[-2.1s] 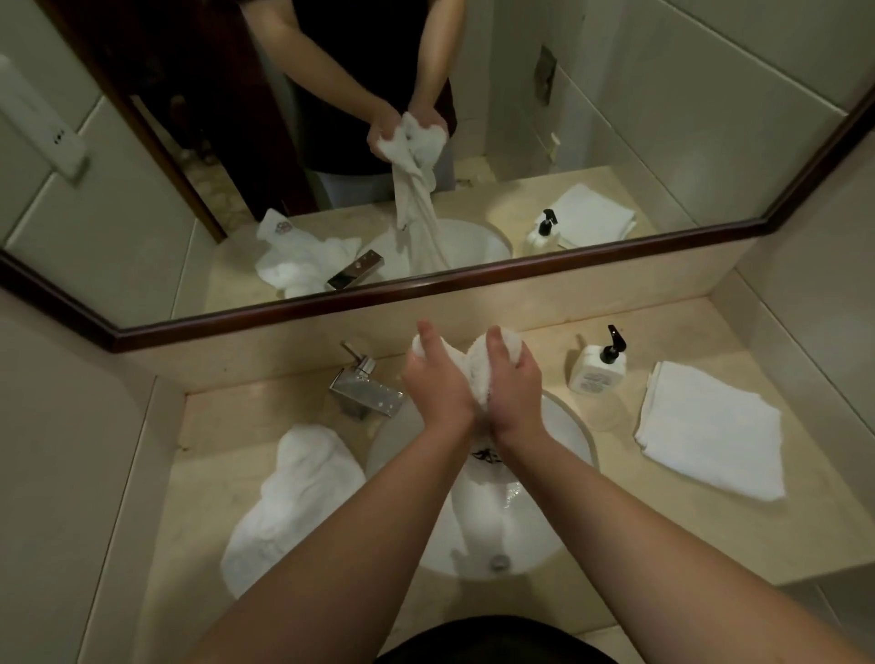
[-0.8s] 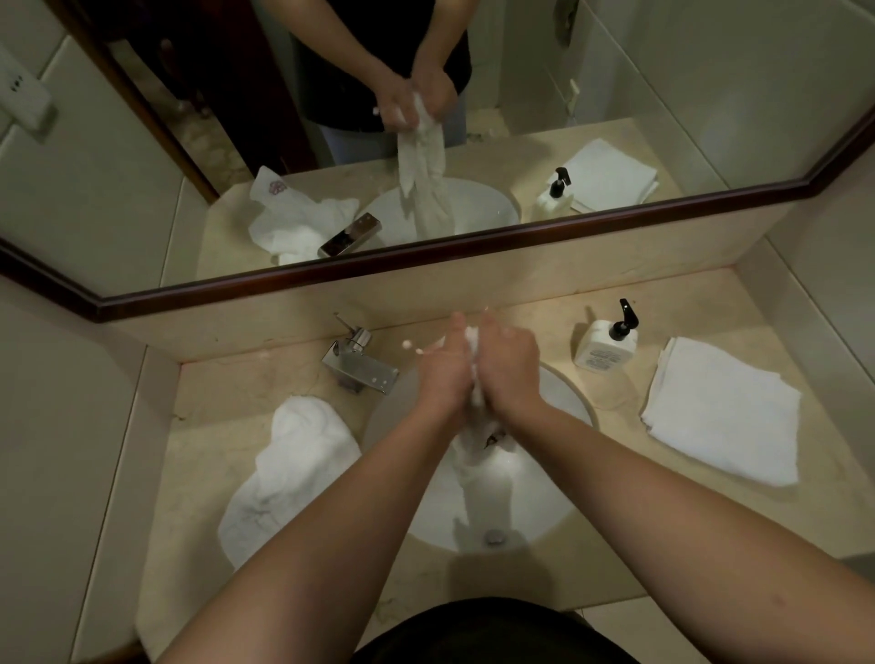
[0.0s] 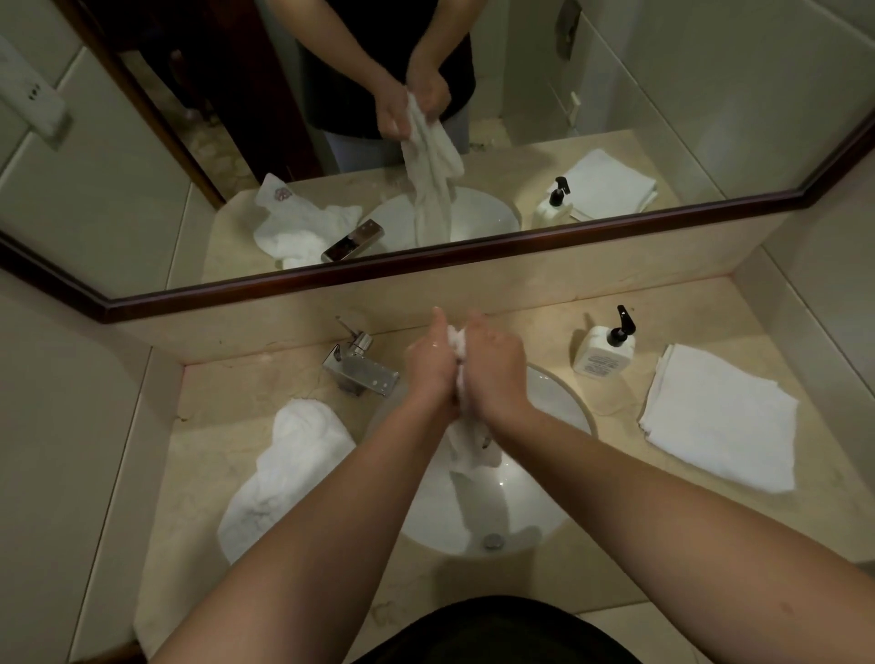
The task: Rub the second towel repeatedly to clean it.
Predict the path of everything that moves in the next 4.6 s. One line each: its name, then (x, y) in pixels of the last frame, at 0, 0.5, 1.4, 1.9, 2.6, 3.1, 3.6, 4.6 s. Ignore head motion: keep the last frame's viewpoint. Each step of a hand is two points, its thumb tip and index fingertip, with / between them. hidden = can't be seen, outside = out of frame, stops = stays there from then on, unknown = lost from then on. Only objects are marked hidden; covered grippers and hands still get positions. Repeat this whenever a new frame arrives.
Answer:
wet white towel with dark emblem: (466, 418) (486, 421) (473, 460) (470, 459) (469, 456) (474, 473) (478, 465) (493, 407)
left hand: (445, 308)/(475, 342) (463, 329)/(493, 363) (439, 437)/(422, 438) (441, 449)/(416, 442) (437, 455)/(438, 461) (440, 443)/(444, 460) (432, 441)/(426, 442) (462, 353)/(476, 371)
right hand: (478, 310)/(457, 346) (499, 322)/(480, 365) (501, 428)/(515, 426) (505, 434)/(509, 447) (510, 456)/(509, 463) (508, 462)/(515, 465) (517, 429)/(523, 432) (514, 356)/(500, 363)

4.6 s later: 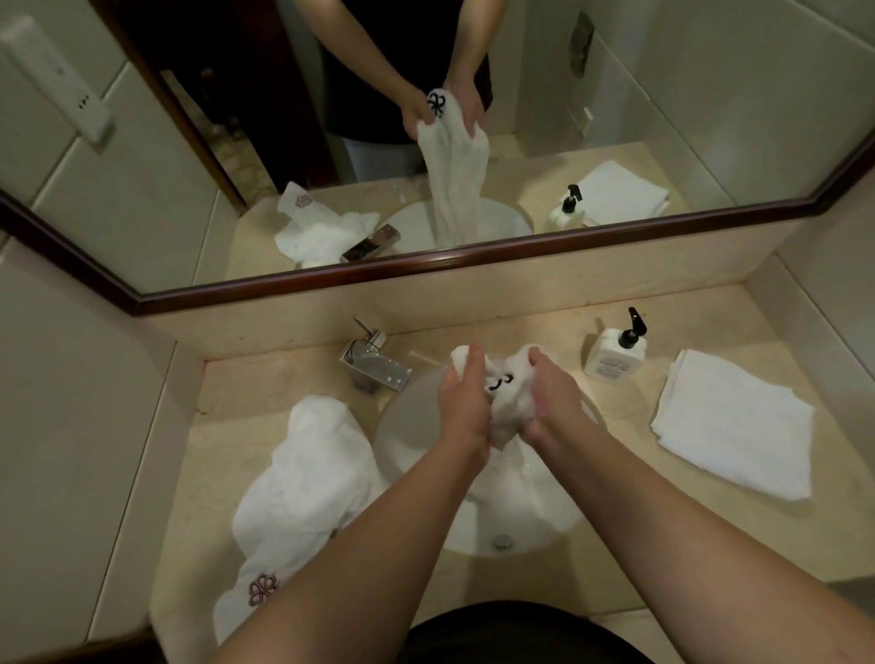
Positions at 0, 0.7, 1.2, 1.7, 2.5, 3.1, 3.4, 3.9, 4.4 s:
wet white towel with dark emblem: (505, 400) (516, 397) (520, 397) (510, 401) (501, 399) (498, 415) (496, 412) (515, 417) (511, 425)
left hand: (475, 345)/(489, 364) (484, 324)/(512, 374) (496, 311)/(524, 366) (494, 359)/(482, 363) (477, 307)/(496, 323) (478, 320)/(503, 340) (475, 325)/(496, 341) (492, 311)/(524, 351) (479, 323)/(517, 347)
right hand: (526, 350)/(512, 359) (534, 325)/(524, 362) (526, 311)/(514, 345) (517, 341)/(522, 351) (504, 299)/(495, 316) (508, 315)/(491, 347) (508, 326)/(497, 353) (519, 309)/(508, 351) (516, 308)/(503, 351)

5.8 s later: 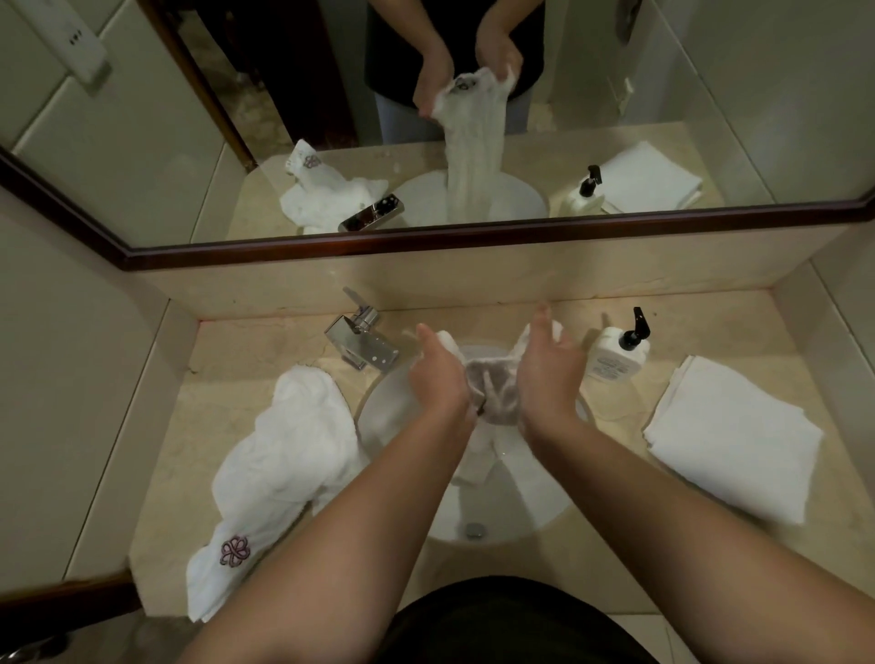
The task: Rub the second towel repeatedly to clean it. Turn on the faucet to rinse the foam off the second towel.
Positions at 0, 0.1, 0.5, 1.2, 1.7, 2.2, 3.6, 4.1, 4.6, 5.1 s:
wet white towel with dark emblem: (489, 404) (483, 444) (489, 397) (460, 405) (399, 421) (362, 401) (393, 411) (445, 427) (433, 433) (432, 416)
left hand: (429, 320)/(454, 343) (445, 325)/(483, 357) (460, 321)/(498, 355) (417, 344)/(440, 366) (370, 382)/(361, 373) (339, 381)/(334, 363) (367, 399)/(382, 386) (433, 354)/(439, 374) (431, 337)/(436, 385) (418, 327)/(442, 351)
right hand: (545, 299)/(524, 321) (502, 319)/(489, 361) (499, 319)/(484, 359) (486, 341)/(472, 365) (370, 355)/(378, 374) (340, 301)/(347, 325) (415, 348)/(417, 380) (429, 371)/(429, 371) (448, 345)/(443, 380) (427, 347)/(415, 351)

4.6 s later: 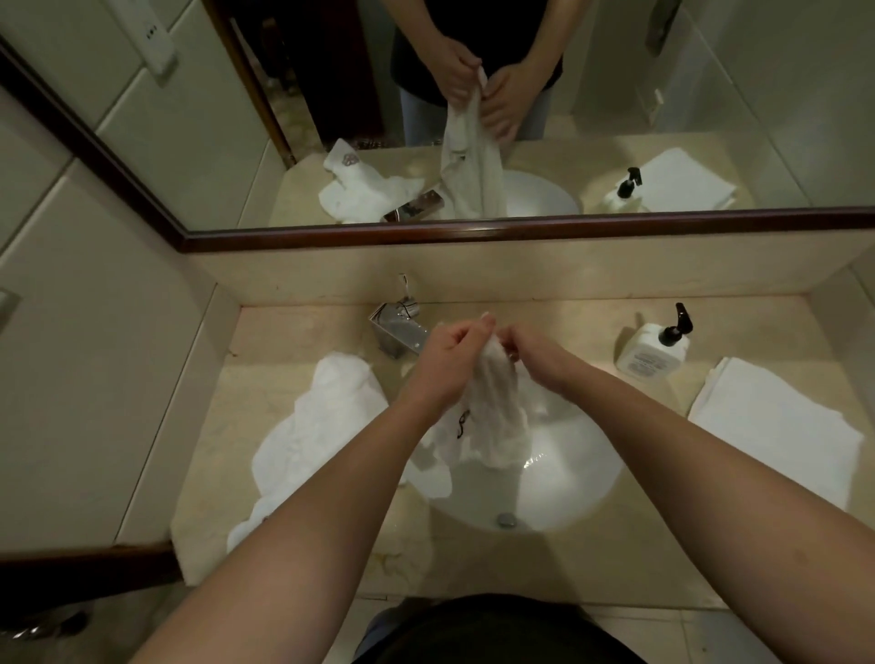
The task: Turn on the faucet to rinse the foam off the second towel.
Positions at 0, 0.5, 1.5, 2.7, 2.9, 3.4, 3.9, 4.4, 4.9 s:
wet white towel with dark emblem: (489, 408) (487, 393) (457, 346) (473, 394) (472, 395) (476, 408) (466, 402) (467, 417) (466, 403)
left hand: (493, 315)/(500, 359) (480, 305)/(496, 332) (421, 314)/(428, 333) (470, 391)/(455, 374) (469, 382)/(451, 373) (465, 374)/(456, 376) (442, 354)/(442, 369) (450, 370)/(460, 382) (453, 376)/(466, 393)
right hand: (502, 326)/(498, 359) (483, 327)/(472, 331) (507, 298)/(485, 308) (477, 389)/(476, 374) (481, 384)/(481, 376) (480, 367)/(487, 381) (486, 372)/(479, 377) (470, 372)/(471, 380) (465, 387)/(468, 381)

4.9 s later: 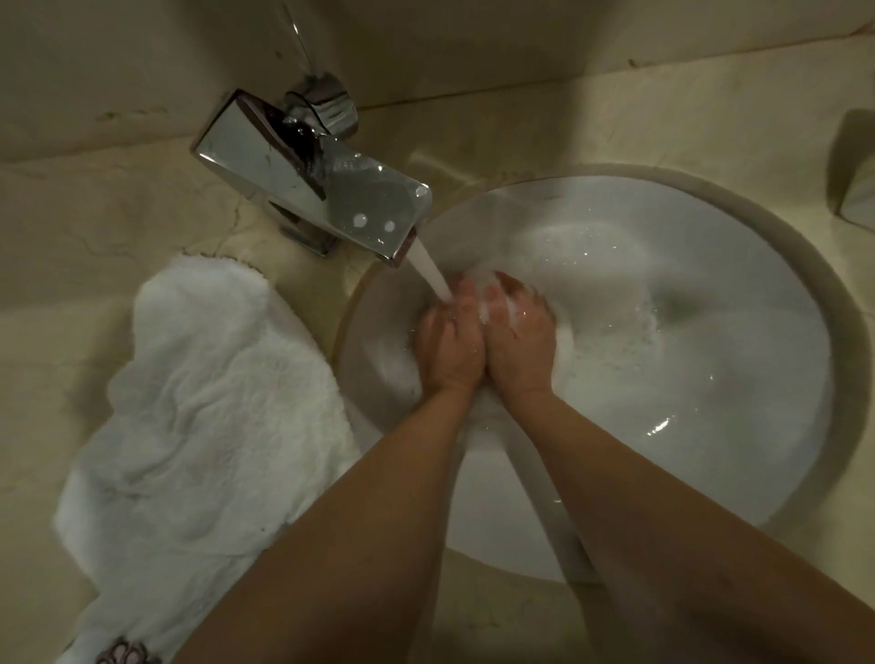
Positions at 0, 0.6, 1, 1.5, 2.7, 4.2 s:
wet white towel with dark emblem: (487, 322) (490, 345) (489, 315) (502, 293) (494, 292) (480, 296)
left hand: (458, 275)/(481, 301) (471, 257)/(473, 296) (471, 238)/(469, 273) (494, 260)/(481, 266) (483, 261)/(471, 284) (457, 244)/(423, 257)
right hand: (482, 293)/(482, 277) (491, 252)/(488, 291) (509, 239)/(515, 291) (530, 258)/(514, 276) (505, 260)/(504, 273) (507, 246)/(498, 256)

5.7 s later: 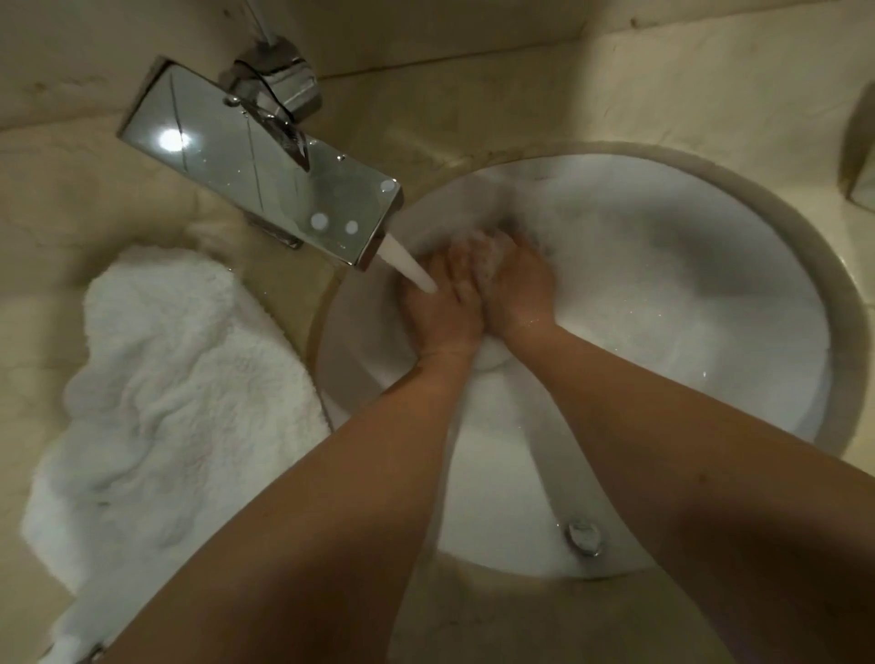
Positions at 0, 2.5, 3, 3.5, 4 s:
wet white towel with dark emblem: (485, 274) (472, 291) (479, 276) (467, 307) (497, 292)
right hand: (460, 235)/(476, 252) (481, 244)/(487, 267) (505, 237)/(507, 238) (495, 267)/(493, 255) (483, 272)/(481, 269)

